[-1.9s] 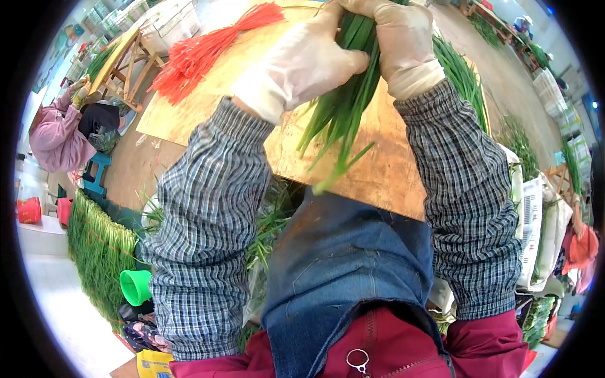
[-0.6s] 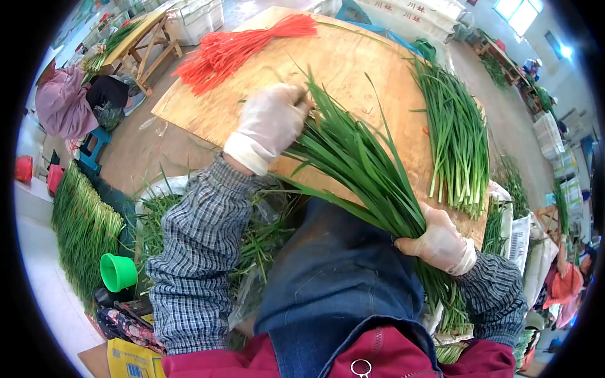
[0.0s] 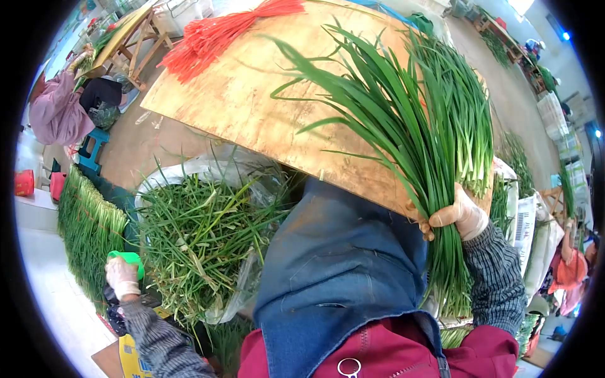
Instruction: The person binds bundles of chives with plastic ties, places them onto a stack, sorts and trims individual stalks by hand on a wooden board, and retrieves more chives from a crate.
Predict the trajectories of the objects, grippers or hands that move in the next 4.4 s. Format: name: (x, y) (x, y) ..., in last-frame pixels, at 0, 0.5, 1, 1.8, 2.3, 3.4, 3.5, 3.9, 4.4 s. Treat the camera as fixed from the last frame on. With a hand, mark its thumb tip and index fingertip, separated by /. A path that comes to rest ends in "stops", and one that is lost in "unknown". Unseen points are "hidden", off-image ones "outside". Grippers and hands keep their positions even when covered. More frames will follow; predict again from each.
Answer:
handful of green chives: (421, 161) (409, 168) (464, 141) (535, 129) (490, 133) (365, 133) (355, 137) (350, 139) (341, 141)
left hand: (127, 264)/(119, 261) (382, 136)/(392, 138) (144, 90)/(143, 80) (485, 99)/(469, 66) (343, 66)/(348, 75) (367, 200)/(368, 203) (350, 202)/(357, 205) (343, 190)/(355, 194) (354, 221)/(356, 206)
right hand: (435, 224)/(418, 200) (428, 252)/(406, 228) (469, 191)/(453, 164) (533, 88)/(513, 85) (491, 148)/(467, 125) (344, 86)/(359, 86) (336, 86)/(353, 88) (402, 145)/(415, 146) (353, 200)/(355, 194)

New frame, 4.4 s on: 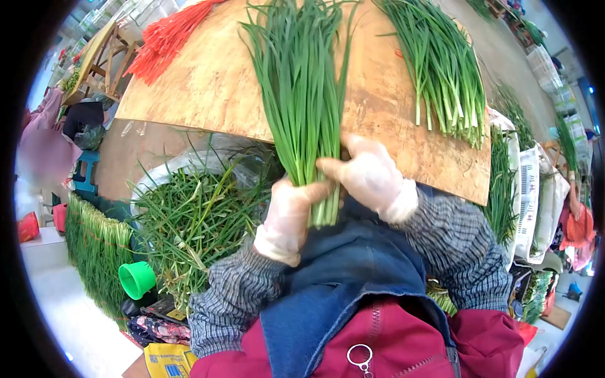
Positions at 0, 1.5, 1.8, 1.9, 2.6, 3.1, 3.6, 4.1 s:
handful of green chives: (302, 104) (322, 135) (325, 137) (324, 136) (428, 38) (463, 43) (464, 52) hidden
left hand: (330, 188)/(333, 172) (362, 216)/(370, 199) (361, 226)/(384, 205) (360, 228)/(385, 205) outside (413, 3)/(406, 6) (486, 67)/(490, 65) (480, 89)/(477, 83)
right hand: (325, 166)/(329, 159) (394, 250)/(390, 236) (395, 262)/(389, 243) (395, 263)/(388, 243) (475, 190)/(458, 131) (478, 82)/(472, 83) (479, 77)/(470, 90) (494, 50)/(482, 41)

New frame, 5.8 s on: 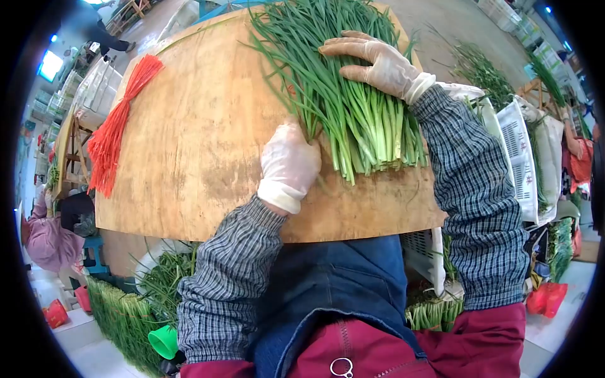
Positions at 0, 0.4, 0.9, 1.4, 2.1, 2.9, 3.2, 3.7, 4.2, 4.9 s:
large bundle of green chives: (345, 90) (346, 87) (341, 87) (350, 82) (350, 82) (350, 82) (350, 82) (350, 82) (344, 75) (337, 85)
red plastic tie: (290, 91) (290, 91) hidden hidden (440, 92) (437, 77) (431, 69) (427, 65) (394, 48) (309, 78)
left hand: (312, 138)/(298, 126) (331, 115)/(329, 96) (295, 89)/(287, 86) (302, 99)/(304, 99) (301, 101)/(305, 105) (301, 101)/(303, 103) (300, 101)/(303, 104) (301, 101)/(304, 104) (299, 66)/(299, 73) (304, 86)/(293, 86)
right hand: (344, 75)/(326, 50) (338, 75)/(304, 74) (341, 82)/(319, 95) (352, 44)/(334, 28) (438, 96)/(435, 90) (443, 75)/(439, 75) (430, 67)/(427, 66) (426, 63)/(423, 61) (393, 59)/(390, 58) (322, 85)/(324, 82)

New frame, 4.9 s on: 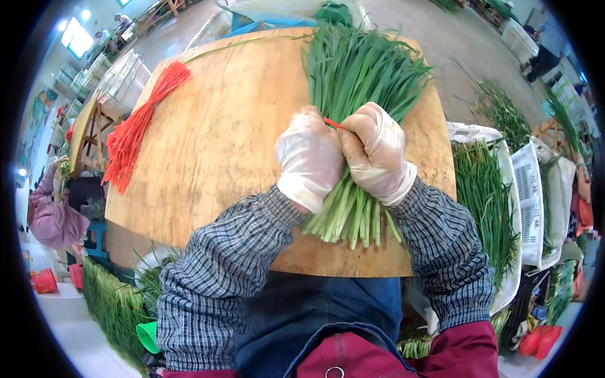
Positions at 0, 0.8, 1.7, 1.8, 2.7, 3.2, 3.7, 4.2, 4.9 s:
large bundle of green chives: (359, 128) (337, 130) (337, 137) (338, 137) (339, 137) (340, 134) (340, 135) (335, 119) (333, 121)
red plastic tie: (333, 124) (332, 118) (292, 144) (295, 145) (298, 146) (300, 145) (298, 147) (296, 148) (301, 136)
left hand: (327, 127)/(316, 125) (307, 133)/(306, 134) (288, 146)/(294, 147) (289, 148)/(294, 147) (290, 143)/(294, 142) (292, 141)/(297, 142) (292, 144)/(295, 140) (295, 145)/(296, 145) (286, 135)/(285, 132)
right hand: (344, 132)/(347, 131) (330, 128)/(325, 124) (299, 142)/(302, 138) (301, 142)/(304, 139) (303, 147)/(308, 143) (304, 148)/(307, 144) (305, 149)/(305, 144) (299, 148)/(302, 145) (292, 137)/(306, 109)

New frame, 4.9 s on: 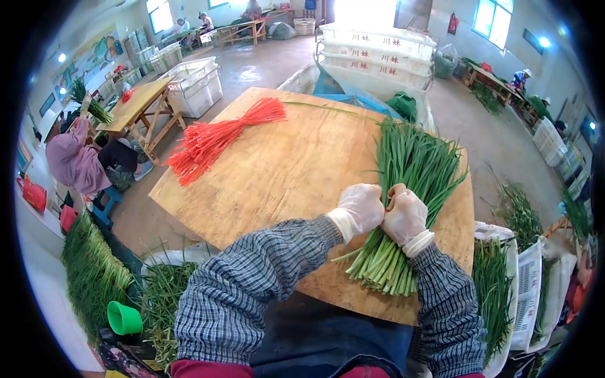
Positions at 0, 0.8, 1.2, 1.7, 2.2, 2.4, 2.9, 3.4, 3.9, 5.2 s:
large bundle of green chives: (405, 203) (390, 194) (394, 190) (484, 132) (485, 149) (479, 149) (409, 138) (367, 191) (390, 205) (400, 221)
red plastic tie: (387, 208) (388, 213) (393, 213) (461, 209) (448, 220) (449, 222) (461, 209) (432, 231) (421, 241) (426, 233)
left hand: (379, 204)/(376, 202) (364, 194)/(364, 199) (372, 195)/(370, 200) (431, 202)/(432, 193) (422, 222)/(426, 211) (422, 222)/(427, 211) (435, 206)/(435, 206) (415, 242)/(415, 245) (411, 244)/(409, 247) (418, 242)/(416, 249)
right hand: (380, 207)/(393, 190) (419, 165)/(412, 176) (409, 155)/(403, 159) (526, 131)/(522, 108) (507, 161)/(506, 146) (505, 164)/(503, 145) (417, 103)/(421, 91) (439, 229)/(446, 194) (409, 245)/(439, 215) (424, 286)/(427, 288)

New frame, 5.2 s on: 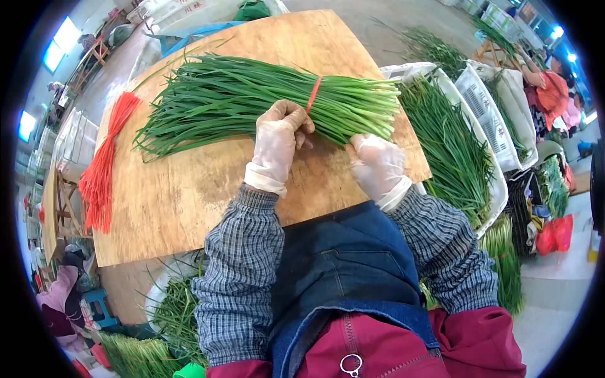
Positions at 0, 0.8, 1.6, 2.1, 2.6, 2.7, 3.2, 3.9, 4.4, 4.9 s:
large bundle of green chives: (269, 102) (270, 109) (260, 113) (261, 119) (259, 138) (263, 136) (272, 140) (287, 123) (299, 123) (365, 56)
red plastic tie: (313, 96) (312, 95) (309, 121) (312, 123) (306, 140) (308, 139) (310, 126) (312, 108) (327, 95) (348, 79)
left hand: (303, 109)/(307, 117) (305, 112)/(308, 121) (296, 133)/(300, 140) (300, 147)/(300, 154) (294, 161)/(294, 169) (302, 157)/(302, 168) (331, 83)/(328, 94) (261, 29)/(261, 17) (312, 164)/(317, 90) (360, 91)/(365, 19)
right hand: (351, 150)/(357, 150) (381, 145)/(378, 139) (316, 126)/(318, 82) (300, 137)/(322, 92) (309, 147)/(312, 94) (312, 137)/(314, 97) (315, 136)/(313, 108) (331, 139)/(336, 94) (391, 214)/(387, 196) (420, 176)/(403, 121)

